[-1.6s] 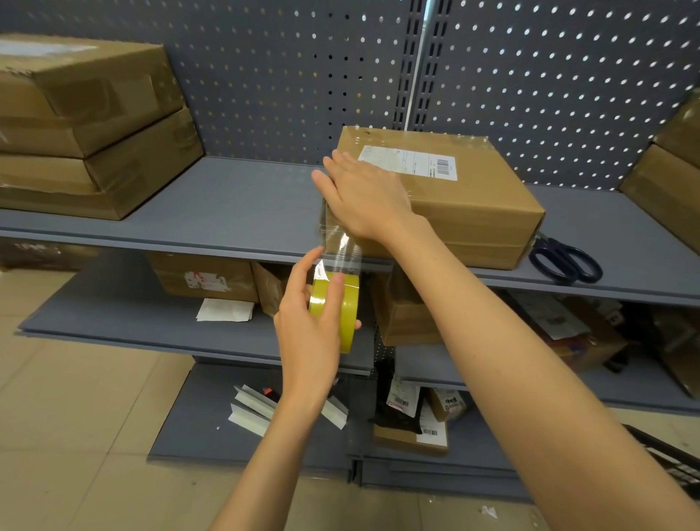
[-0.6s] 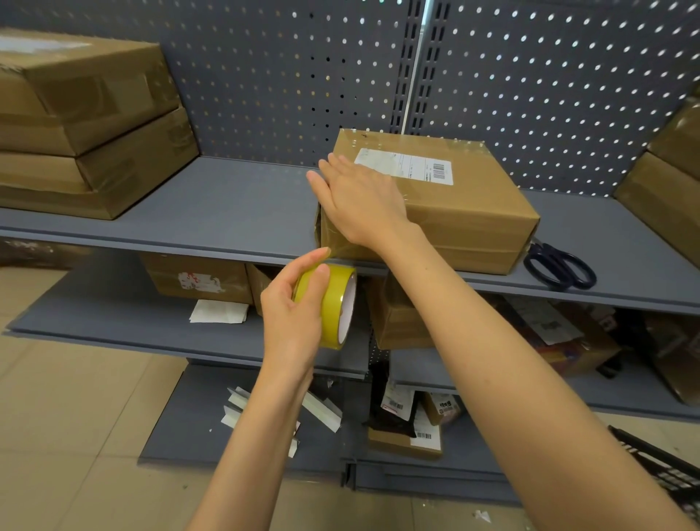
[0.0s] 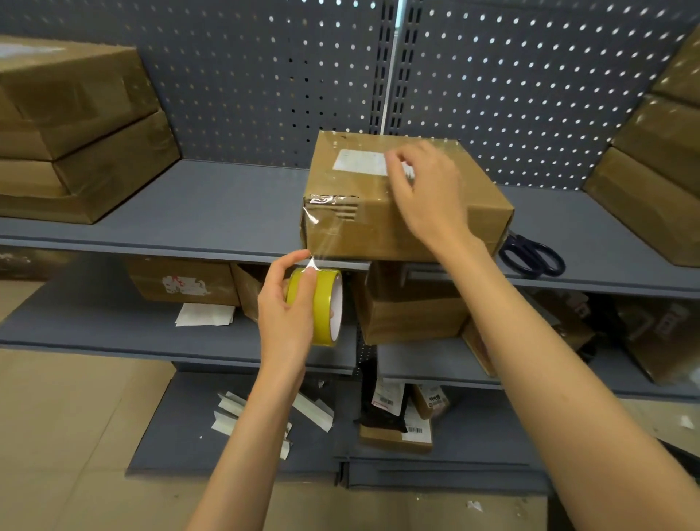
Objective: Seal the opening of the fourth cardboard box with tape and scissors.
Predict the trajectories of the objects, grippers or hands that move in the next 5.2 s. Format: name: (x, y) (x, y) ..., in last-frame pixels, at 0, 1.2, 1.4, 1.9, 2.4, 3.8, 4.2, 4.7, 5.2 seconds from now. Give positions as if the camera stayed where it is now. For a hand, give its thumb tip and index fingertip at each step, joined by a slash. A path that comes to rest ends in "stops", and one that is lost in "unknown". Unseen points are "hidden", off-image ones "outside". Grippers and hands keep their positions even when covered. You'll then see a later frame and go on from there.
yellow tape roll: (315, 307) (319, 306) (318, 305) (316, 306) (317, 307) (309, 317) (304, 320) (300, 322) (330, 316)
dark-handled scissors: (527, 253) (543, 173) (455, 186) (419, 250) (398, 269) (375, 260) (377, 260) (379, 272) (405, 264)
left hand: (308, 265)/(308, 246) (312, 265)/(310, 247) (311, 265)/(310, 246) (309, 267)/(307, 248) (308, 268)/(307, 247) (298, 278)/(303, 261) (294, 280)/(295, 263) (290, 283)/(292, 266) (322, 275)/(329, 259)
right hand: (393, 151)/(388, 161) (537, 181)/(554, 176) (441, 202)/(462, 187) (401, 271)/(435, 248) (385, 291)/(411, 271) (371, 281)/(391, 266) (372, 280)/(393, 263) (370, 296)/(397, 270) (397, 287)/(420, 266)

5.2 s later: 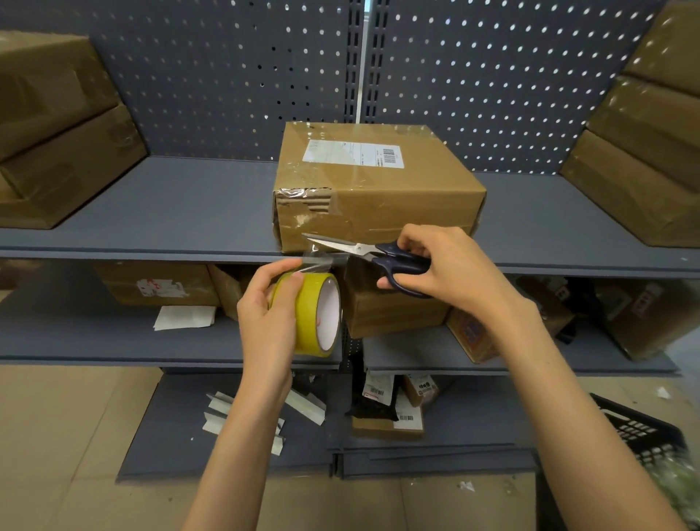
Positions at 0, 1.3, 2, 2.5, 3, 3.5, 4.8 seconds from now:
yellow tape roll: (306, 314) (387, 287) (354, 294) (321, 278) (322, 290) (327, 301) (313, 295)
dark-handled scissors: (381, 257) (501, 229) stops
left hand: (296, 272)/(302, 255) (384, 243)/(388, 227) (348, 246)/(346, 225) (315, 250)/(324, 269) (335, 260)/(343, 267) (331, 253)/(341, 273) (312, 253)/(320, 270)
right hand: (374, 281)/(397, 258) (519, 211)/(524, 204) (354, 224)/(353, 227) (309, 187)/(315, 199) (309, 142)/(316, 156) (312, 124)/(315, 138) (273, 187)/(286, 154)

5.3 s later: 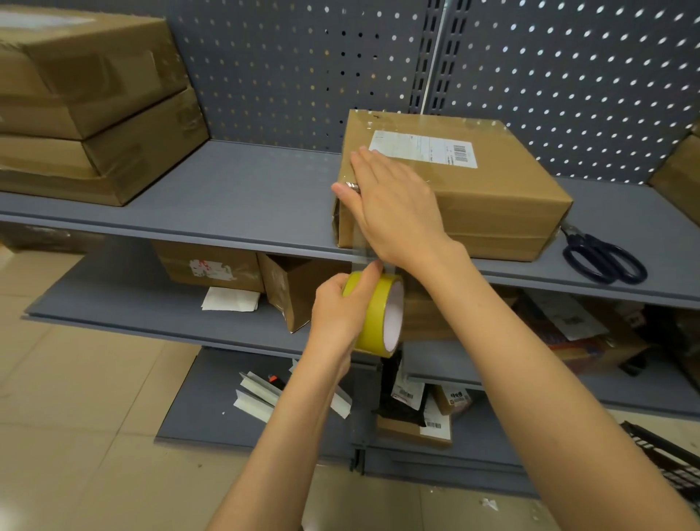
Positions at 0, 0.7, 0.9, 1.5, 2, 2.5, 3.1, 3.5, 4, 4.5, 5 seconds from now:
yellow tape roll: (373, 313) (359, 312) stops
dark-handled scissors: (598, 254) (598, 254) (598, 254) (598, 254) (598, 254) (598, 254) (598, 254) (591, 244) (643, 170) (501, 253) (456, 266)
left hand: (376, 256)/(368, 286) (371, 261)/(353, 240) (370, 262)/(355, 242) (366, 260)/(353, 236) (370, 260)/(368, 239) (363, 259)/(358, 237) (367, 258)/(357, 238) (365, 260)/(357, 241) stops
right hand: (337, 184)/(356, 147) (359, 160)/(357, 158) (358, 165)/(358, 163) (354, 174)/(355, 146) (355, 174)/(353, 144) (384, 155)/(379, 131) (612, 197)/(604, 200) (584, 248)/(608, 251) (615, 171)/(640, 168) (459, 284)/(490, 258) (430, 285)/(462, 274)

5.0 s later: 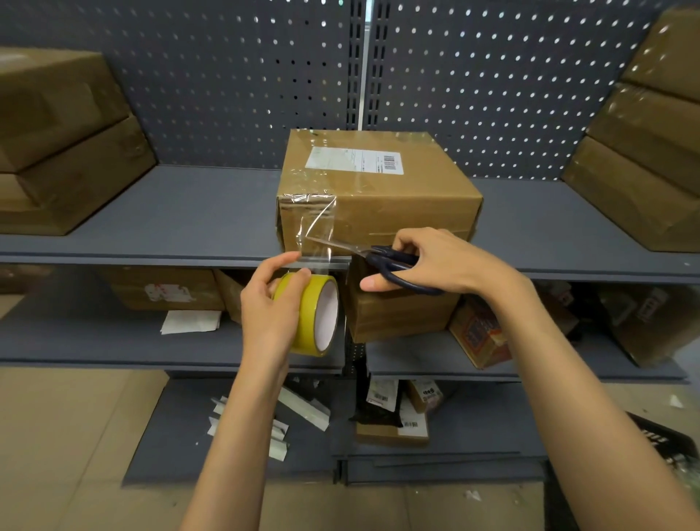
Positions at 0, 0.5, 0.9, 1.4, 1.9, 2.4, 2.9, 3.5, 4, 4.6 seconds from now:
yellow tape roll: (306, 314) (304, 313) (302, 320) (321, 314) (336, 314) (343, 312) (318, 224) (198, 196) (191, 204) (183, 213)
dark-handled scissors: (377, 261) (369, 254) (367, 263) (407, 195) (508, 224) (493, 236) (500, 241) stops
left hand: (302, 266)/(296, 247) (301, 266)/(297, 242) (298, 273)/(296, 252) (315, 269)/(321, 253) (332, 267)/(333, 246) (346, 260)/(332, 246) (339, 199)/(320, 153) (218, 207)/(201, 166) (229, 184)/(217, 177) (292, 188)/(305, 169)
right hand: (362, 281)/(395, 269) (360, 278)/(400, 268) (357, 289)/(403, 275) (382, 217)/(432, 227) (511, 230)/(524, 234) (501, 235)/(506, 232) (519, 170)/(517, 166) (328, 142)/(332, 140) (333, 138)/(335, 156) (324, 186)/(326, 168)

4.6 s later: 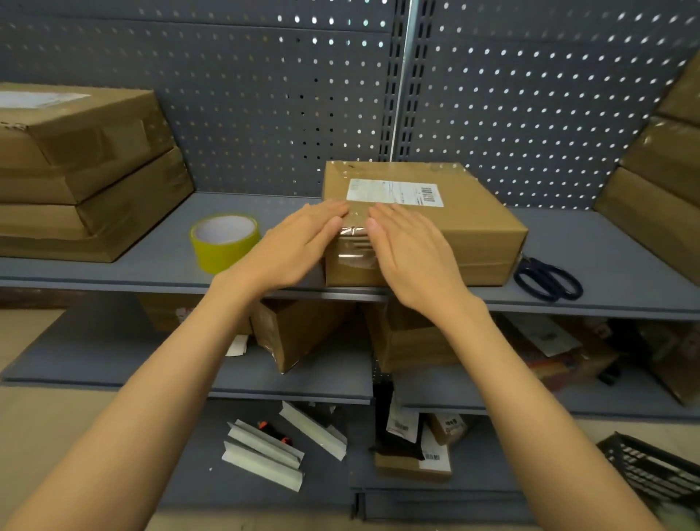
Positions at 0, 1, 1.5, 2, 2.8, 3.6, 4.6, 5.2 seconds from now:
cardboard box with white label: (418, 224) (418, 224) (418, 224) (418, 224) (418, 224) (417, 217) (427, 161) (423, 144)
left hand: (338, 221)/(347, 201) (360, 256)/(359, 206) (363, 252)/(355, 196) (363, 262)/(356, 192) (328, 207)/(321, 189) (349, 210)/(334, 202) (294, 184)/(312, 180) (330, 216)/(315, 195)
right hand: (372, 221)/(370, 202) (361, 262)/(372, 213) (351, 240)/(356, 207) (350, 250)/(356, 192) (345, 247)/(347, 197) (484, 202)/(516, 198) (501, 214)/(506, 203) (506, 222)/(529, 196)

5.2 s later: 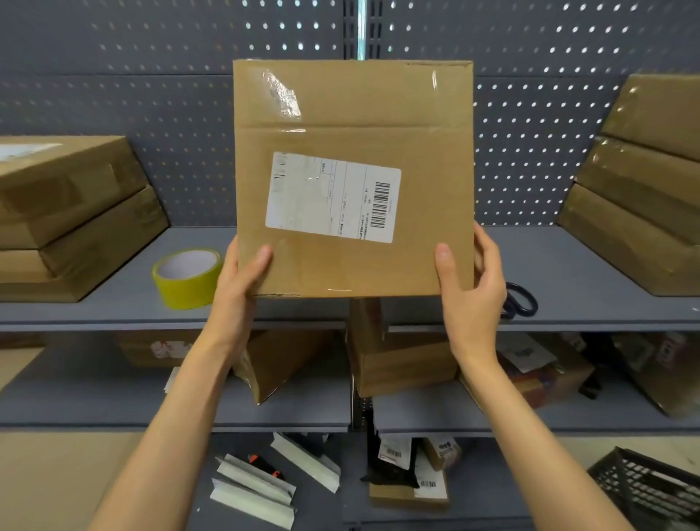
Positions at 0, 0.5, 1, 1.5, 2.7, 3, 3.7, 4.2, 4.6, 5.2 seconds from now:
cardboard box with white label: (354, 180) (361, 201) (393, 207) (410, 195) outside outside outside outside outside outside
left hand: (274, 250)/(269, 228) (261, 234)/(274, 232) (288, 235)/(300, 235) (305, 183)/(307, 180) outside outside outside outside outside outside
right hand: (441, 247)/(467, 220) (460, 236)/(459, 216) (491, 241)/(494, 209) (513, 198)/(525, 173) outside outside outside outside outside outside

